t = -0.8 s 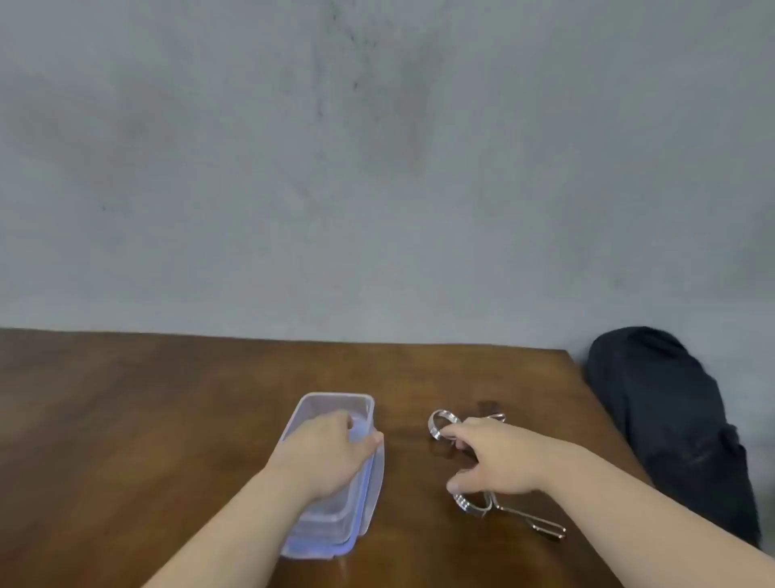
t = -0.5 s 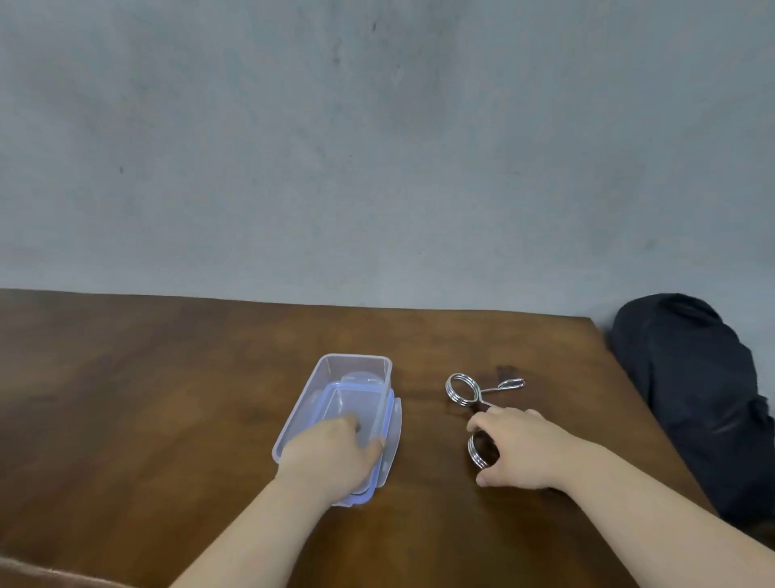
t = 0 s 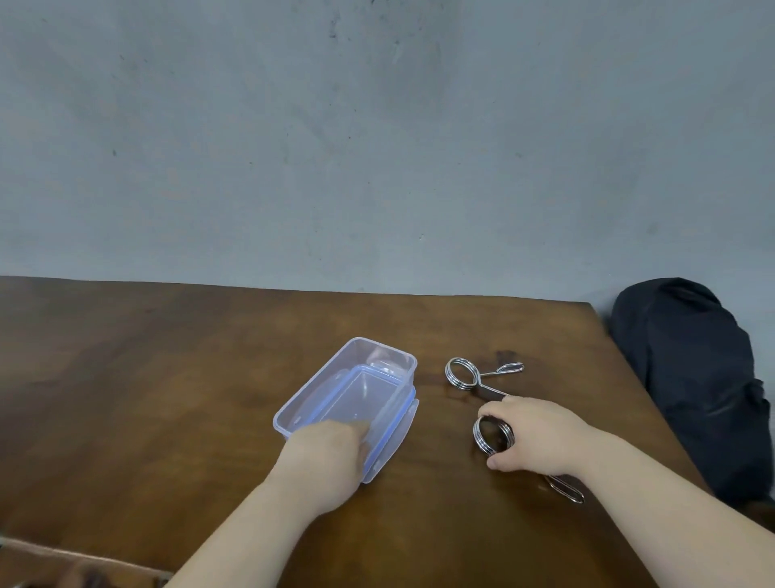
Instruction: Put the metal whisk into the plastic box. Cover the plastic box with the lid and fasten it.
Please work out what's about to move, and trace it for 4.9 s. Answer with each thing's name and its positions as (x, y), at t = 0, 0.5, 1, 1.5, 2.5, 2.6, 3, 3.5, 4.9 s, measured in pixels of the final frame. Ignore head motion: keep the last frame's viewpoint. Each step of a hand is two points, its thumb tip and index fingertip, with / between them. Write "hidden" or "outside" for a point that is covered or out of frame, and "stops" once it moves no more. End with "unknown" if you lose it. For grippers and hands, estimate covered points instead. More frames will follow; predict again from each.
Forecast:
clear plastic box: (346, 400) (410, 406) (438, 421) (433, 419) (437, 416) (437, 417) (443, 414) (443, 412) (475, 382)
clear lid with blue rim: (363, 422) (413, 432) (439, 446) (433, 445) (436, 435) (437, 436) (443, 433) (444, 434) (507, 489)
metal spring-coil whisk: (515, 446) (503, 361) (439, 390) (406, 420) (412, 407) stops
metal spring-coil whisk: (480, 377) (480, 377) (480, 377) (480, 377) (498, 376) (505, 378) (458, 323) (446, 410) (481, 384)
left hand: (359, 434)/(354, 448) (357, 433)/(387, 425) (405, 454)/(406, 418) (403, 465)/(383, 385) (398, 464)/(385, 387) (396, 467)/(387, 388) (402, 458)/(408, 383) (400, 460)/(410, 388) (424, 425)/(426, 440)
right hand: (488, 461)/(480, 427) (470, 361)/(464, 311) (410, 400)/(410, 379) (391, 440)/(373, 417) (482, 394)/(464, 368) (488, 392)/(476, 372) (444, 337)/(423, 305) (441, 422)/(419, 397) (487, 414)/(515, 418)

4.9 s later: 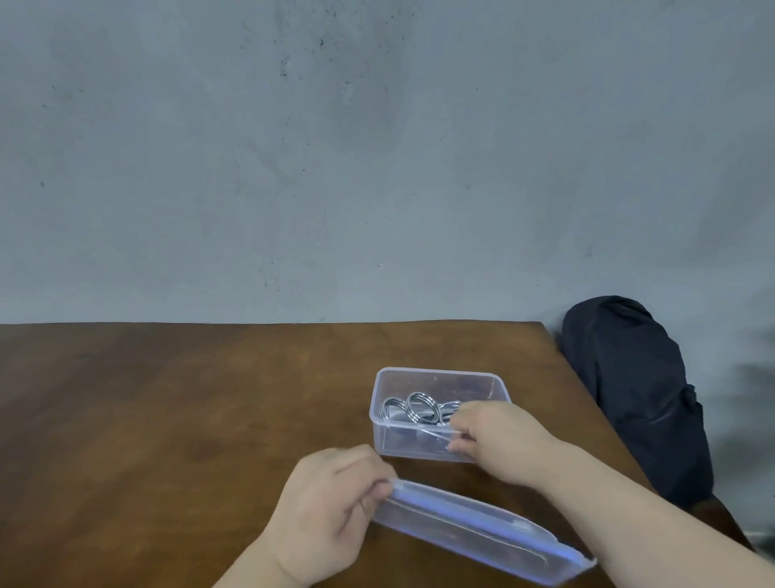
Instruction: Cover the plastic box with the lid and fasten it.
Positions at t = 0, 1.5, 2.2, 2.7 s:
clear plastic box: (438, 412) (444, 441) stops
clear lid with blue rim: (475, 529) (443, 414) stops
left hand: (388, 467)/(391, 482) (376, 392)/(381, 394) (389, 401)/(381, 377) (405, 405)/(400, 369)
right hand: (452, 444)/(479, 446) (490, 377)/(492, 390) (492, 382)/(477, 372) (473, 385)/(464, 367)

